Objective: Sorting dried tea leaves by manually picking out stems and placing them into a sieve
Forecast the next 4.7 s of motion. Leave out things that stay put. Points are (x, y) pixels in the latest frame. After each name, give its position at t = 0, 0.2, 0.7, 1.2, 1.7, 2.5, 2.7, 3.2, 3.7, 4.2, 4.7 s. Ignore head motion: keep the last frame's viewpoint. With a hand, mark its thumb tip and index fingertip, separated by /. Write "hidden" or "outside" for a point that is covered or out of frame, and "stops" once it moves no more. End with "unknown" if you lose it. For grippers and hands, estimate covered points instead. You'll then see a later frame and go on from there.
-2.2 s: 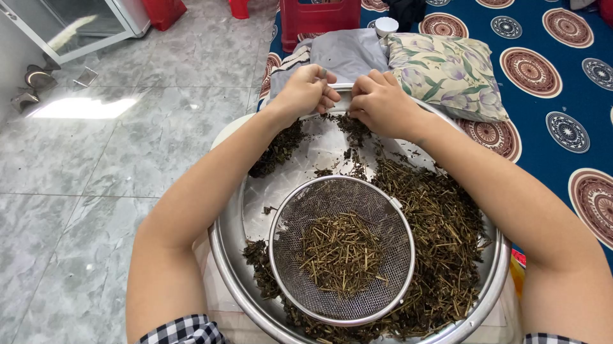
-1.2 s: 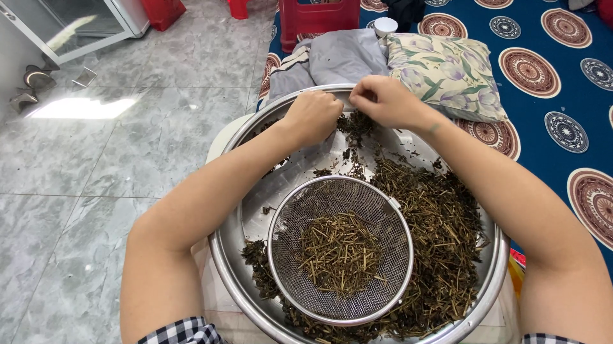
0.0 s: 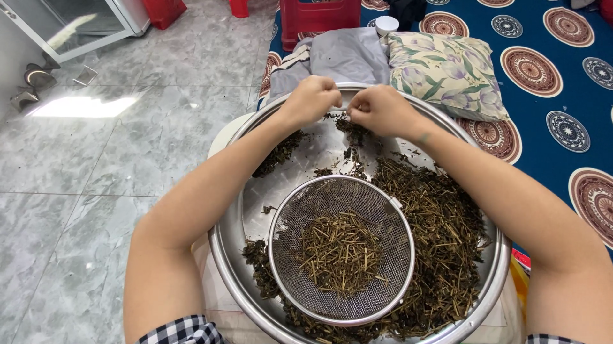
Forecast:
left hand: (339, 99)/(340, 103) (341, 117)/(348, 116) (333, 117)/(334, 118) (339, 118)/(339, 119) (341, 114)/(338, 114) (322, 85)/(324, 88) (323, 91)/(332, 93) (331, 118)/(332, 120) (329, 88)/(331, 97) (333, 119)/(332, 121) (332, 123)/(337, 124)
right hand: (347, 115)/(348, 113) (356, 105)/(352, 107) (354, 114)/(351, 113) (351, 117)/(361, 116) (370, 78)/(375, 86) (353, 120)/(351, 117) (358, 123)/(359, 123) (359, 110)/(363, 110) (388, 79)/(382, 84) (359, 96)/(358, 102) (361, 93)/(359, 98)

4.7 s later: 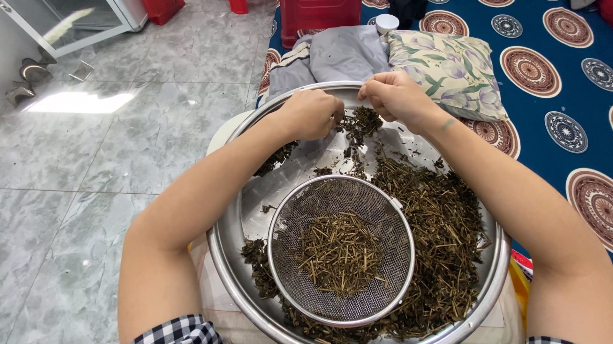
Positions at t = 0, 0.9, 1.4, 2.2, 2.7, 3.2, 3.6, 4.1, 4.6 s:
left hand: (333, 122)/(338, 122) (345, 99)/(339, 99) (336, 87)/(335, 95) (349, 109)/(341, 102) (327, 85)/(321, 90) (342, 112)/(337, 120) (345, 130)/(335, 129) (332, 86)/(331, 99) (335, 89)/(323, 96)
right hand: (363, 91)/(360, 97) (361, 108)/(355, 106) (364, 111)/(358, 113) (365, 108)/(357, 108) (354, 132)/(350, 130) (354, 126)/(353, 124) (380, 80)/(385, 83) (381, 71)/(386, 79) (355, 116)/(353, 115)

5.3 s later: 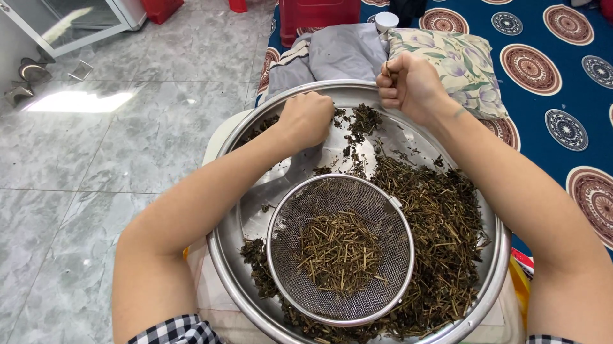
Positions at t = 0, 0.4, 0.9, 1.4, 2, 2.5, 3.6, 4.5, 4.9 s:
left hand: (314, 118)/(319, 122) (318, 119)/(323, 120) (324, 121)/(326, 127) (342, 97)/(338, 100) (324, 86)/(322, 89) (327, 87)/(324, 92) (323, 83)/(321, 89) (342, 95)/(348, 104) (343, 117)/(351, 116)
right hand: (390, 72)/(395, 72) (398, 60)/(388, 68) (392, 61)/(382, 71) (356, 100)/(362, 107) (357, 115)/(357, 115) (358, 100)/(358, 103) (360, 109)/(352, 104) (367, 107)/(365, 103) (365, 110)/(366, 105)

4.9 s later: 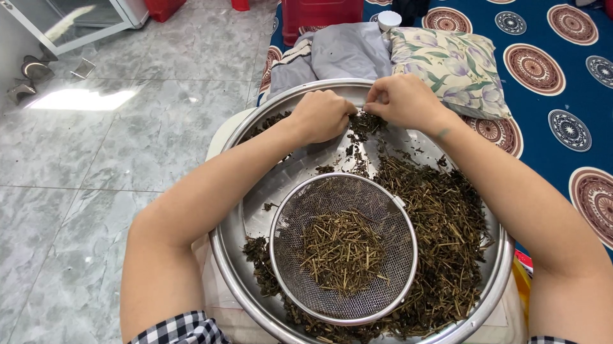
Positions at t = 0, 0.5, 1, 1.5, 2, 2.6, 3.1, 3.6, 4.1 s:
left hand: (345, 115)/(354, 115) (341, 111)/(347, 106) (352, 112)/(346, 118) (358, 101)/(351, 101) (326, 79)/(332, 83) (346, 109)/(356, 111) (338, 108)/(341, 109) (337, 106)/(344, 105) (339, 100)/(348, 99)
right hand: (368, 109)/(368, 103) (371, 107)/(369, 109) (380, 78)/(388, 81) (385, 56)/(392, 73) (362, 125)/(359, 121) (369, 111)/(365, 108) (360, 118)/(366, 115) (367, 118)/(366, 121) (360, 109)/(363, 112)

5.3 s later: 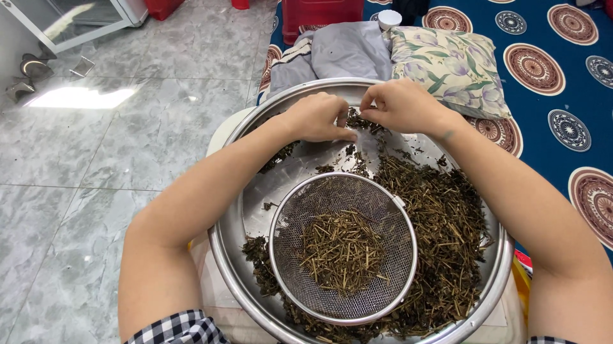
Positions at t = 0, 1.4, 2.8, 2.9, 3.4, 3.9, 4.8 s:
left hand: (356, 136)/(340, 127) (341, 127)/(338, 126) (339, 127)/(347, 130) (340, 127)/(344, 129) (343, 130)/(342, 131) (354, 113)/(341, 109) (350, 131)/(368, 128)
right hand: (364, 113)/(367, 111) (357, 119)/(368, 113) (367, 123)/(357, 128) (368, 121)/(358, 126) (365, 132)/(367, 127) (359, 131)/(360, 126) (377, 87)/(365, 97)

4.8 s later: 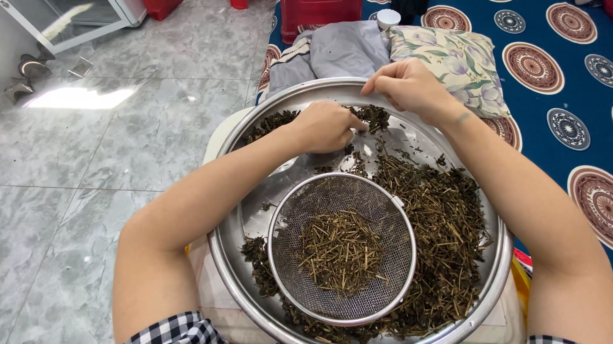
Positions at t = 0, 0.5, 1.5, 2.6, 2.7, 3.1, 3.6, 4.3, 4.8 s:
left hand: (349, 131)/(367, 128) (337, 108)/(338, 112) (332, 101)/(343, 101) (330, 107)/(333, 105) (329, 104)/(332, 103) (328, 103)/(329, 104) (326, 102)/(325, 104) (325, 100)/(325, 101) (329, 92)/(334, 81)
right hand: (375, 87)/(364, 97) (372, 128)/(374, 133) (398, 59)/(406, 66) (362, 112)/(350, 106) (362, 108)/(346, 102) (359, 110)/(348, 109) (358, 106)/(349, 101) (357, 112)/(346, 110) (362, 99)/(354, 93)

